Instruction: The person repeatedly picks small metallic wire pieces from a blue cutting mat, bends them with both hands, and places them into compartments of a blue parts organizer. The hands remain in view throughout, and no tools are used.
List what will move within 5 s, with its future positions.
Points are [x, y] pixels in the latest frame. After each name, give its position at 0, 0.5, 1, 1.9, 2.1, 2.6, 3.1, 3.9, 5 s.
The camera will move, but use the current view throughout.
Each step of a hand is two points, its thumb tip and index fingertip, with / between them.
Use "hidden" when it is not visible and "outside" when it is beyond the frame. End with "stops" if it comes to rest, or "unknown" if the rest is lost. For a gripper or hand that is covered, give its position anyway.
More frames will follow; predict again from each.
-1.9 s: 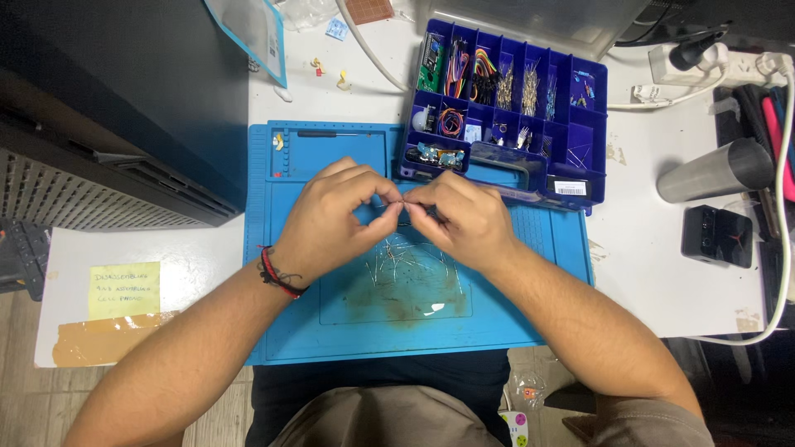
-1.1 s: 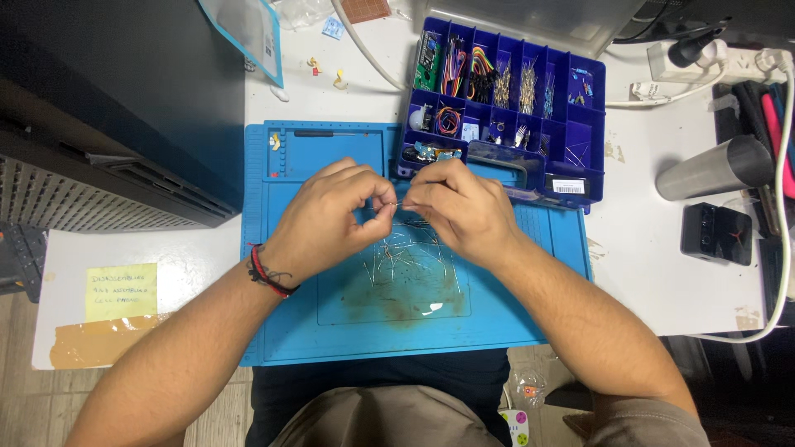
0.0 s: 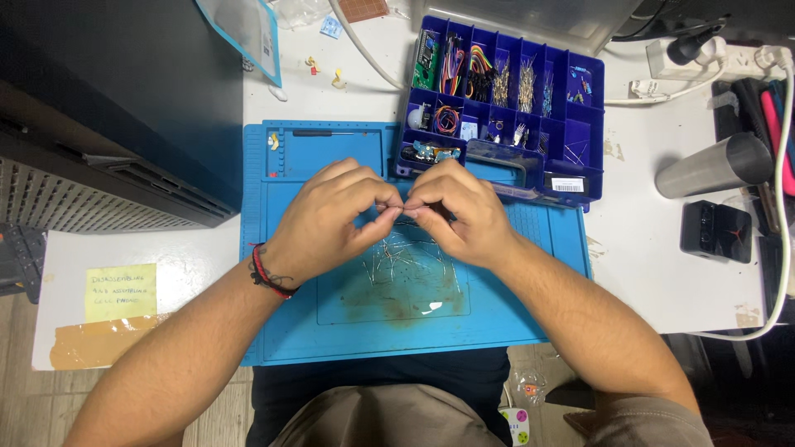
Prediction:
thin wire-lead resistor: [404, 209] [404, 206] [406, 207] [406, 195] [408, 194] [404, 194] [533, 95] hidden hidden
left hand: [396, 204]/[395, 207] [395, 203]/[395, 206] [393, 204]/[392, 207] [391, 199]/[397, 193] [390, 199]/[397, 191] [385, 194]/[392, 190] [385, 188]/[387, 171] [378, 235]/[371, 223] [378, 215]/[364, 216]
right hand: [406, 204]/[408, 206] [407, 202]/[417, 210] [410, 203]/[415, 212] [415, 191]/[418, 193] [416, 191]/[417, 188] [411, 193]/[414, 195] [545, 94]/[548, 99] [505, 121]/[493, 106] [401, 222]/[403, 215]

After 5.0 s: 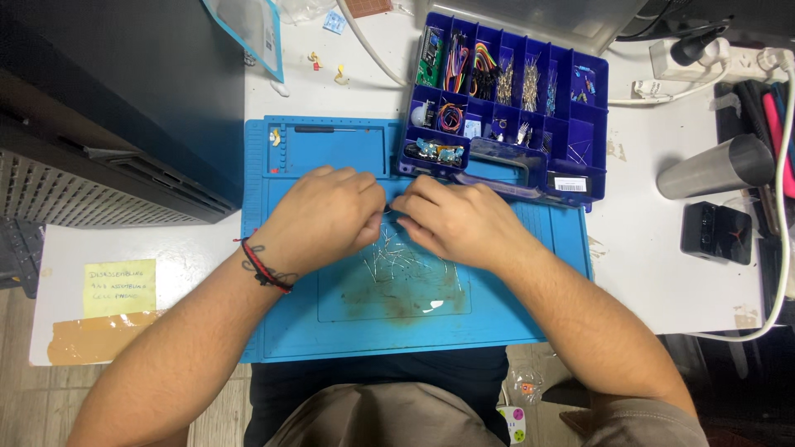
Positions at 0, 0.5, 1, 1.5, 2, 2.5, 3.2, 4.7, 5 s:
thin wire-lead resistor: [388, 209] [400, 206] [400, 203] [391, 190] [376, 176] [382, 179] [384, 181] [403, 204] [404, 199]
left hand: [380, 212]/[366, 213] [391, 211]/[382, 203] [392, 200]/[386, 201] [380, 189]/[378, 194] [367, 171]/[366, 168] [374, 179]/[373, 175] [376, 183]/[378, 179] [388, 199]/[398, 200] [392, 199]/[400, 191]
right hand: [403, 219]/[405, 212] [409, 205]/[411, 204] [409, 200]/[409, 201] [415, 197]/[412, 196] [403, 219]/[408, 221] [404, 225]/[415, 222] [400, 218]/[402, 211] [414, 203]/[438, 195] [414, 199]/[438, 190]

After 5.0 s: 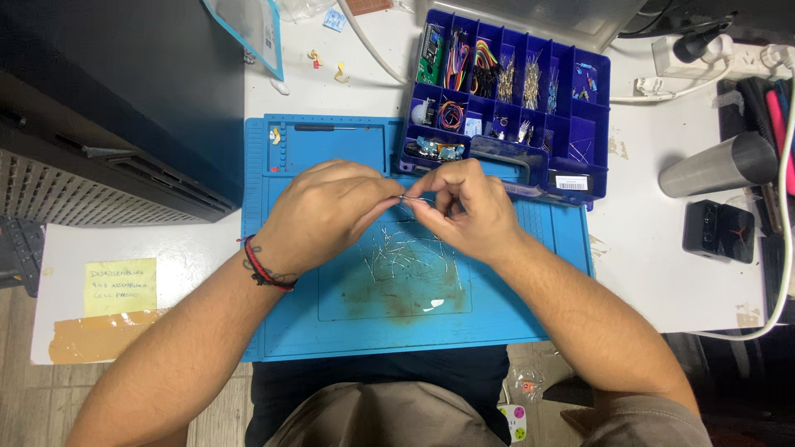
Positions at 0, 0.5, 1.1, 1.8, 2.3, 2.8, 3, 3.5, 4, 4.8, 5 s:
thin wire-lead resistor: [404, 197] [404, 190] [404, 188] [407, 190] [405, 191] [405, 188] [405, 188] [403, 190] [523, 96] hidden hidden
left hand: [391, 197]/[400, 190] [387, 194]/[395, 186] [387, 188]/[397, 170] [388, 188]/[397, 172] [387, 189]/[397, 173] [383, 187]/[396, 173] [382, 187]/[395, 174] [380, 189]/[397, 172] [379, 180]/[387, 147] [366, 239]/[372, 234] [358, 265]/[370, 252]
right hand: [414, 198]/[438, 188] [413, 184]/[413, 173] [412, 188]/[415, 185] [416, 187]/[420, 186] [414, 186]/[416, 188] [416, 181]/[415, 185] [418, 182]/[418, 182] [414, 184]/[423, 196] [521, 100]/[530, 111] [526, 95]/[533, 115] [479, 136]/[492, 148]

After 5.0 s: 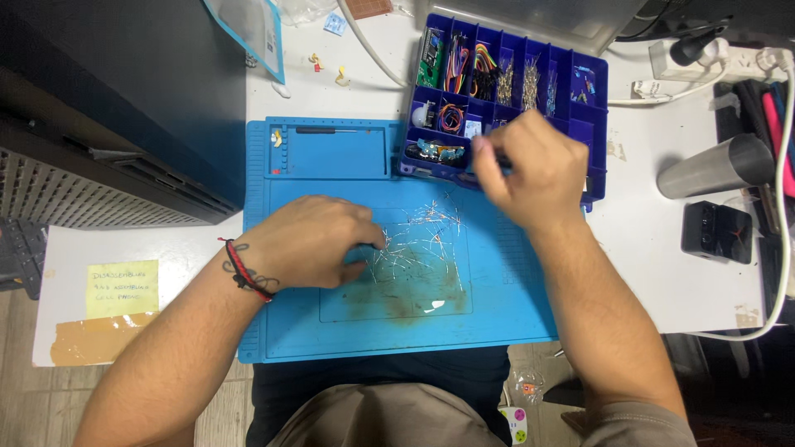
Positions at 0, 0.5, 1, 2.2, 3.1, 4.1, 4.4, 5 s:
thin wire-lead resistor: [376, 257] [375, 267] [382, 245] [398, 215] [401, 203] [400, 208] [401, 210] [386, 213]
left hand: [359, 266]/[371, 254] [358, 260]/[356, 255] [373, 257]/[366, 247] [378, 219]/[380, 212] [389, 201]/[387, 202] [397, 214]/[396, 205] [389, 211]/[390, 208] [365, 217]/[360, 219]
right hand: [478, 138]/[491, 150] [439, 174]/[456, 185] [414, 216]/[428, 215] [406, 216]/[417, 217] [410, 202]/[410, 200] [411, 199]/[416, 204] [412, 198]/[418, 205] [425, 182]/[429, 183]

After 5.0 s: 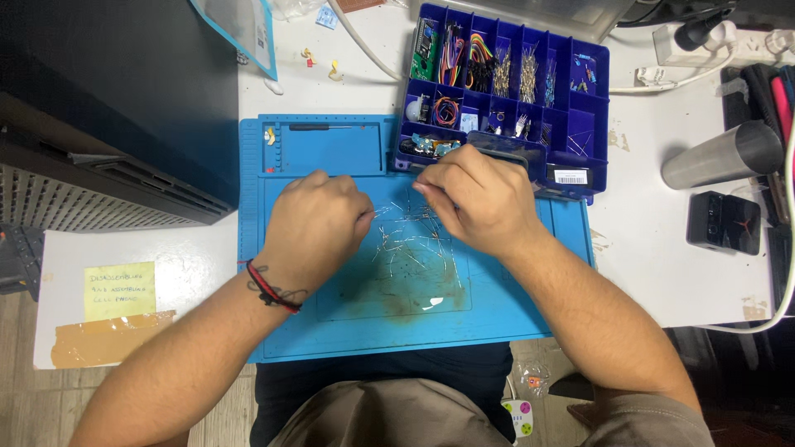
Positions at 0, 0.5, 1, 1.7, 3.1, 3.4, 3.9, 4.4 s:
thin wire-lead resistor: [383, 210] [378, 217] [383, 198] [398, 195] hidden hidden hidden hidden
thin blue-bodied resistor: hidden hidden hidden hidden hidden hidden [436, 226] [416, 225]
left hand: [361, 215]/[356, 217] [370, 214]/[358, 218] [370, 202]/[359, 205] [385, 202]/[393, 188] [389, 216]/[398, 218] [391, 208]/[386, 217] [396, 208]/[383, 210] [386, 207]/[380, 210]
right hand: [419, 178]/[424, 179] [418, 182]/[419, 184] [402, 204]/[401, 188] [411, 187]/[411, 192] [473, 125]/[472, 125] [442, 210]/[442, 208] [445, 224]/[446, 224] [426, 231]/[434, 228]

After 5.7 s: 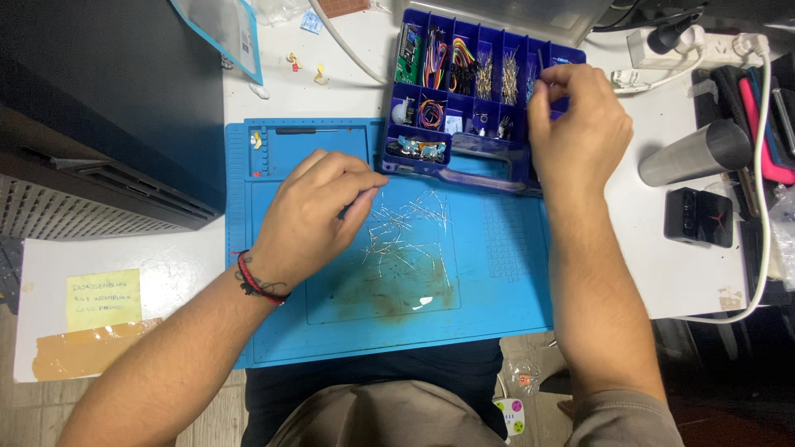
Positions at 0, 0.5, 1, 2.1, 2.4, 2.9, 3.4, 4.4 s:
thin wire-lead resistor: [380, 186] [389, 196] [384, 203] [394, 202] [395, 212] [392, 199] [397, 209] [545, 71]
left hand: [373, 189]/[384, 179] [382, 200]/[375, 205] [377, 207]/[369, 214] [387, 207]/[393, 203] [387, 215]/[393, 211] [391, 215]/[388, 191] [391, 208]/[397, 207] [380, 198]/[381, 194]
right hand: [545, 86]/[547, 81] [417, 171]/[420, 163] [388, 204]/[390, 198] [396, 193]/[394, 198] [396, 199]/[397, 206] [400, 191]/[400, 191] [402, 203]/[401, 204] [545, 77]/[558, 58]

